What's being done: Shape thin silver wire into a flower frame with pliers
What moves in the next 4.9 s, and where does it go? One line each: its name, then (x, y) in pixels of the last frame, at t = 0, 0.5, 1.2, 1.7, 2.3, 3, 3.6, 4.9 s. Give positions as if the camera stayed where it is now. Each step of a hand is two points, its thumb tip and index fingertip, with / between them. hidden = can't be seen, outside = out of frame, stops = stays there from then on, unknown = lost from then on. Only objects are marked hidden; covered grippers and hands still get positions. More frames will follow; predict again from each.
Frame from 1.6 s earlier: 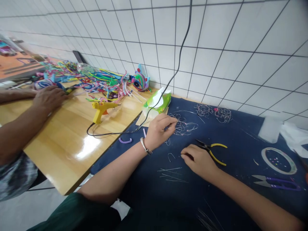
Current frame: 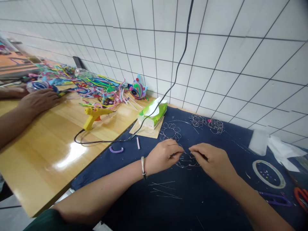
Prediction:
silver wire flower frame: (186, 161) (185, 169) (184, 170) (183, 170) (182, 169) (181, 171) (181, 172) (181, 165)
small U-shaped wire piece: (188, 152) (186, 155) (185, 156) (184, 156) (185, 156) (185, 157) (183, 159) hidden
left hand: (180, 153)/(186, 153) (181, 157)/(186, 160) (182, 157)/(184, 159) (180, 156)/(182, 158) (180, 156)/(184, 159) (180, 158)/(182, 161) (178, 159)/(181, 161) (182, 152)/(182, 156)
right hand: (196, 152)/(190, 151) (192, 153)/(186, 151) (191, 154)/(185, 152) (190, 154)/(184, 153) (190, 153)/(186, 152) (190, 152)/(187, 152) (189, 154)/(186, 155) (205, 172)/(205, 153)

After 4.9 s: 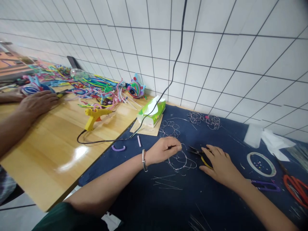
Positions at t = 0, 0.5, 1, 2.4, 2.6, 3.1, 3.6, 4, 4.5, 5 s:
silver wire flower frame: (180, 160) (179, 162) (182, 163) (181, 164) (181, 163) (181, 165) stops
yellow-handled pliers: (202, 155) (210, 158) (202, 164) (196, 158) (199, 160) (197, 159) (196, 160) stops
left hand: (180, 148)/(181, 152) (182, 149)/(182, 152) (183, 152)/(183, 155) (181, 151)/(181, 153) (182, 151)/(181, 153) (182, 153)/(181, 155) stops
right hand: (202, 165)/(202, 148) (210, 163)/(208, 156) (203, 168)/(198, 159) (200, 162)/(195, 155) stops

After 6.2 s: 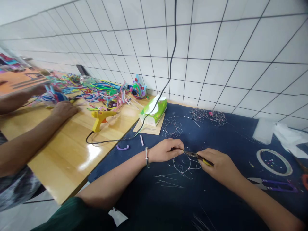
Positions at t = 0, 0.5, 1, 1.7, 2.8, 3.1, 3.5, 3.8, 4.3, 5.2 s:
silver wire flower frame: (182, 163) (182, 163) (179, 163) (183, 163) (181, 161) (183, 157) (182, 160) (180, 163) (181, 162) (182, 166)
left hand: (182, 152)/(183, 153) (182, 152)/(182, 153) (183, 152)/(182, 152) (184, 153)/(184, 149) (185, 159)/(187, 149) (184, 152)/(186, 143) (184, 148)/(184, 147) (184, 154)/(185, 153) (183, 153)/(183, 154) (180, 157)/(184, 158)

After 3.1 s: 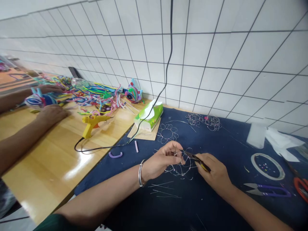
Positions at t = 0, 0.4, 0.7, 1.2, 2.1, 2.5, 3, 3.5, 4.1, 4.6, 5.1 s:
silver wire flower frame: (180, 165) (178, 168) (176, 171) (177, 171) (178, 175) (177, 175) (177, 176) (176, 172) (176, 174) (174, 179) (175, 182)
yellow-handled pliers: (199, 161) (198, 163) (196, 165) (195, 166) (197, 165) (198, 165) (194, 164) (196, 164) (195, 163) (192, 165) (192, 166)
left hand: (180, 160)/(182, 150) (180, 156)/(180, 154) (180, 161)/(182, 160) (180, 161)/(179, 161) (177, 164)/(180, 165) (176, 165)/(179, 166) (177, 168)/(179, 168) (174, 161)/(178, 163) (176, 165)/(178, 165) (178, 169)/(179, 169) (179, 171)/(180, 171)
right hand: (200, 164)/(195, 157) (200, 165)/(194, 158) (198, 167)/(192, 160) (196, 167)/(191, 162) (199, 167)/(194, 161) (201, 166)/(195, 160) (202, 166)/(194, 161) (203, 166)/(197, 160) (202, 167)/(195, 161) (202, 168)/(194, 164) (202, 169)/(195, 165)

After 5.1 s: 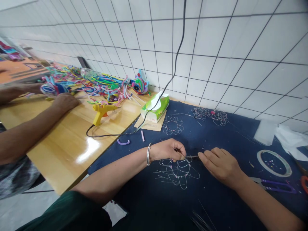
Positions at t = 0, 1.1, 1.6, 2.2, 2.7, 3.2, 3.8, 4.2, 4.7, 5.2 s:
silver wire flower frame: (180, 169) (181, 162) (181, 166) (181, 157) (182, 154) (181, 158) (185, 161) (189, 159) stops
yellow-handled pliers: (197, 157) (202, 158) (201, 158) (204, 155) (207, 152) (217, 147) stops
left hand: (184, 159)/(185, 159) (184, 153)/(184, 154) (185, 157)/(185, 157) (183, 149)/(183, 150) (184, 145)/(183, 146) (188, 148)/(187, 150) (190, 152)/(189, 153) (190, 149)/(190, 150) stops
right hand: (207, 160)/(200, 156) (202, 160)/(198, 155) (204, 160)/(198, 155) (205, 157)/(202, 154) (205, 156)/(203, 150) (195, 156)/(190, 153) (196, 161)/(193, 160) (200, 158)/(196, 156) (202, 159)/(196, 154) (201, 160)/(197, 153)

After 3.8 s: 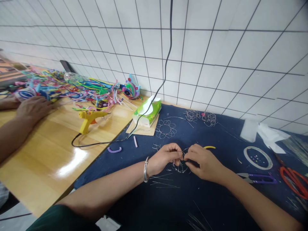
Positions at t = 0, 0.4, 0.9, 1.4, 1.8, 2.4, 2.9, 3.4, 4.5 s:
silver wire flower frame: (179, 163) (182, 161) (183, 161) (184, 162) (185, 164) (188, 168) (186, 165) (187, 164) (189, 163)
left hand: (183, 154)/(182, 155) (183, 151)/(183, 153) (182, 150)/(182, 152) (183, 151)/(183, 153) (184, 153)/(184, 156) (187, 167)/(185, 161) (186, 160)/(184, 156) stops
right hand: (189, 162)/(187, 162) (192, 160)/(189, 158) (194, 160)/(189, 156) (193, 161)/(190, 154) (194, 157)/(193, 151) (194, 155)/(191, 156) (193, 156)/(191, 158) (194, 153)/(192, 155) (194, 152)/(191, 154)

